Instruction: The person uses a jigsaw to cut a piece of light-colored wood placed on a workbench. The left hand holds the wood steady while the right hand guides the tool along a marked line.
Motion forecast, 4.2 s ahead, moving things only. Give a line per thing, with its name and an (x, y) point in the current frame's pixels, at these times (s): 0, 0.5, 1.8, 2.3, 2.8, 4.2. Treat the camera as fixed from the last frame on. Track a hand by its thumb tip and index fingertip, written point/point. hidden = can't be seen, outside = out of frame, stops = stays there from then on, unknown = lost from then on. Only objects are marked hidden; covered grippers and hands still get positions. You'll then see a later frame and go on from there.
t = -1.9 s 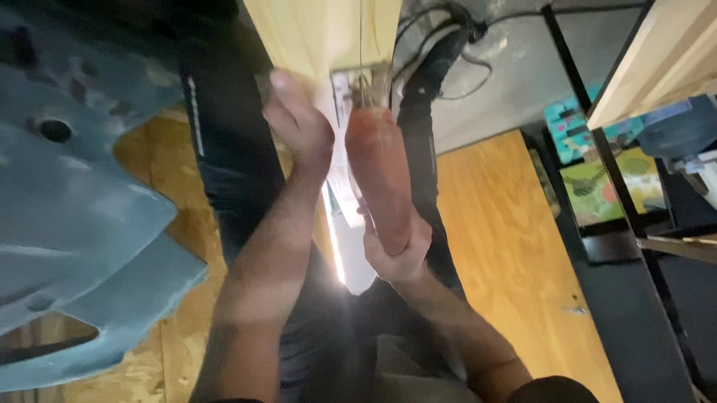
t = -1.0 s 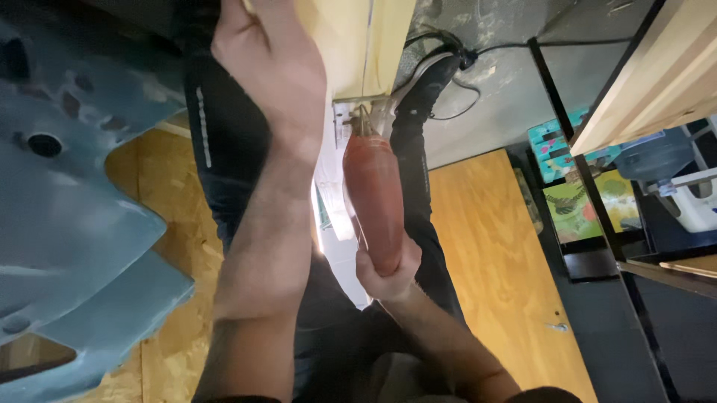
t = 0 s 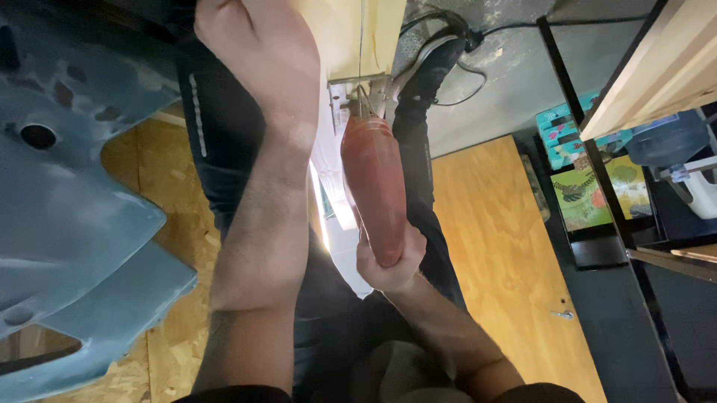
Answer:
light pine board with marked line: (342, 50) (342, 48) (338, 39) (338, 35) (339, 32) (330, 5)
left hand: outside/(239, 21) outside/(244, 21) outside/(239, 15) outside/(235, 17) outside/(260, 1) outside
right hand: (362, 238)/(377, 235) (360, 243)/(383, 232) (359, 237)/(384, 236) (360, 243)/(390, 228) (365, 243)/(387, 237) (362, 247)/(384, 243)

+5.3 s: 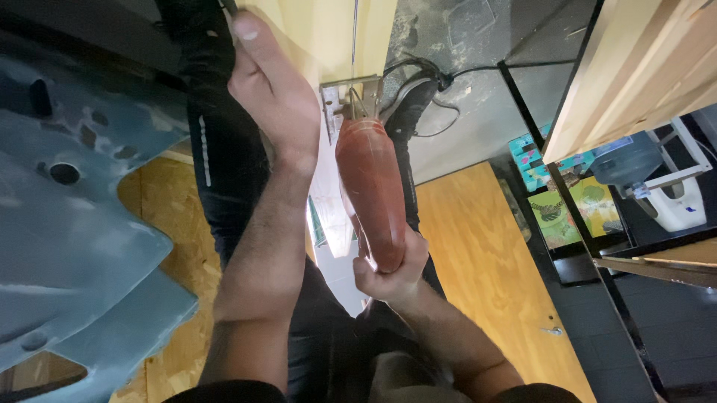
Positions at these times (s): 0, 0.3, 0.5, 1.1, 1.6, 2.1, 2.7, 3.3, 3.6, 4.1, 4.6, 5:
red corded jigsaw: (369, 180) (369, 178) (369, 178) (369, 174) (370, 173) (373, 168) (373, 164) (371, 163) (373, 161) (375, 156) (377, 150) (378, 146)
light pine board with marked line: (322, 59) (320, 54) (320, 49) (317, 41) (315, 37) (316, 34) (315, 31) (316, 17) (315, 14) (314, 7) (314, 6) outside
left hand: (247, 35)/(283, 24) (243, 30)/(284, 41) (245, 30)/(280, 54) (240, 26)/(281, 56) (238, 26)/(280, 59) (241, 23)/(277, 65) (241, 25)/(278, 63) (243, 23)/(272, 67) (242, 23)/(271, 70) (243, 25)/(275, 69) (244, 33)/(293, 63) (245, 33)/(294, 63)
right hand: (352, 258)/(367, 245) (355, 258)/(374, 244) (354, 254)/(372, 246) (360, 251)/(376, 247) (355, 251)/(375, 247) (357, 249)/(379, 249) (357, 251)/(377, 244) (363, 254)/(382, 248) (364, 254)/(378, 243) (360, 251)/(377, 238) (353, 249)/(370, 237) (356, 248)/(371, 236)

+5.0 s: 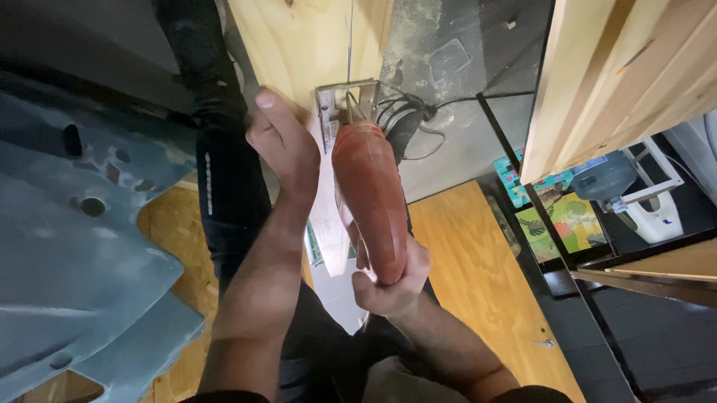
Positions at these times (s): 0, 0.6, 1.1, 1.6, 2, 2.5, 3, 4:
red corded jigsaw: (369, 187) (368, 183) (367, 182) (368, 179) (368, 177) (366, 174) (368, 169) (386, 153)
light pine board with marked line: (316, 72) (313, 64) (312, 63) (308, 59) (305, 54) (301, 52) (304, 46) (321, 101)
left hand: (262, 100)/(299, 118) (262, 100)/(299, 115) (264, 100)/(300, 118) (262, 100)/(297, 122) (263, 96)/(302, 124) (261, 99)/(295, 126) (261, 97)/(298, 127) (279, 91)/(304, 114)
right hand: (353, 271)/(365, 260) (352, 265)/(365, 260) (351, 266)/(363, 259) (354, 270)/(366, 258) (354, 268)/(371, 256) (353, 270)/(372, 257) (352, 269)/(371, 256) (366, 254)/(383, 244)

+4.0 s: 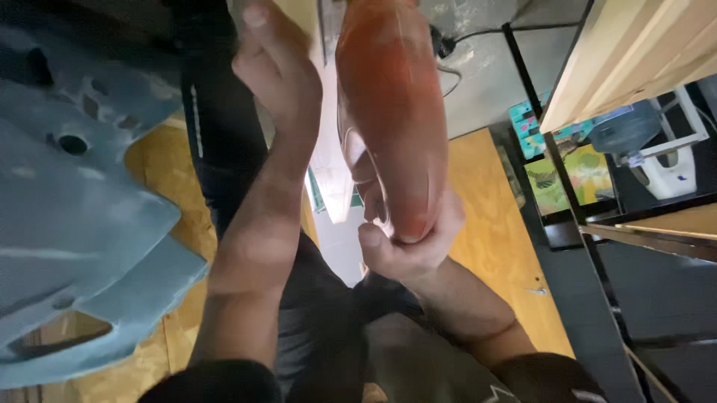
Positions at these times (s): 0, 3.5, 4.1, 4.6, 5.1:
red corded jigsaw: (391, 101) (366, 168) stops
light pine board with marked line: (314, 39) hidden hidden (328, 67) (329, 64)
right hand: (367, 221)/(387, 210) (356, 232)/(371, 225) (356, 232)/(368, 230) (357, 230)/(372, 226) (357, 234)/(373, 220)

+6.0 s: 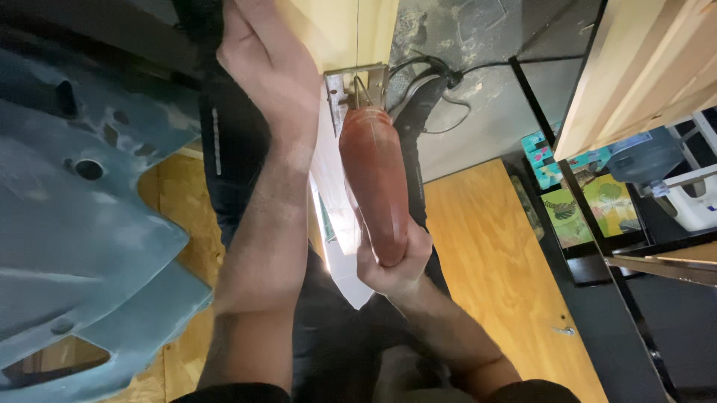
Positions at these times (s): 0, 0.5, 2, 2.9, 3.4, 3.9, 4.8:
red corded jigsaw: (373, 171) (372, 169) (372, 162) (372, 156) (375, 153) (374, 149) (375, 141)
light pine board with marked line: (336, 48) (329, 40) outside outside outside outside outside
left hand: outside/(279, 8) outside outside outside/(284, 22) outside/(291, 9) stops
right hand: (362, 232)/(381, 236) (362, 232)/(384, 239) (357, 235)/(374, 225) (358, 233)/(376, 217) (367, 228)/(370, 216) (368, 225)/(370, 221) (371, 223)/(376, 221)

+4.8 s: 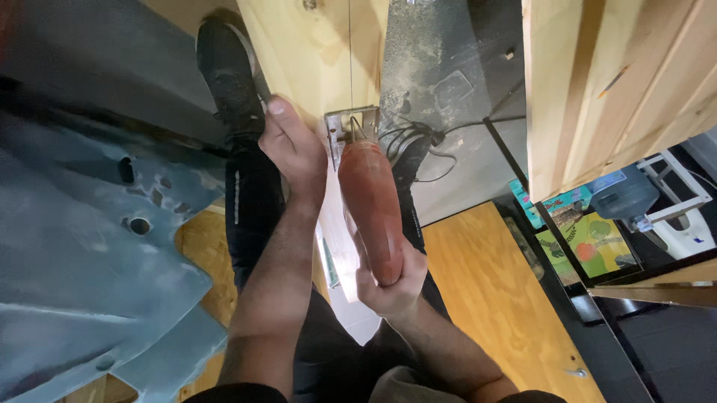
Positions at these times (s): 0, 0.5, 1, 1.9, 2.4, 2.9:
red corded jigsaw: (369, 199) (369, 196) (371, 193) (370, 186) stops
light pine board with marked line: (323, 90) (321, 86) (322, 82) (316, 74) (316, 72) (318, 69)

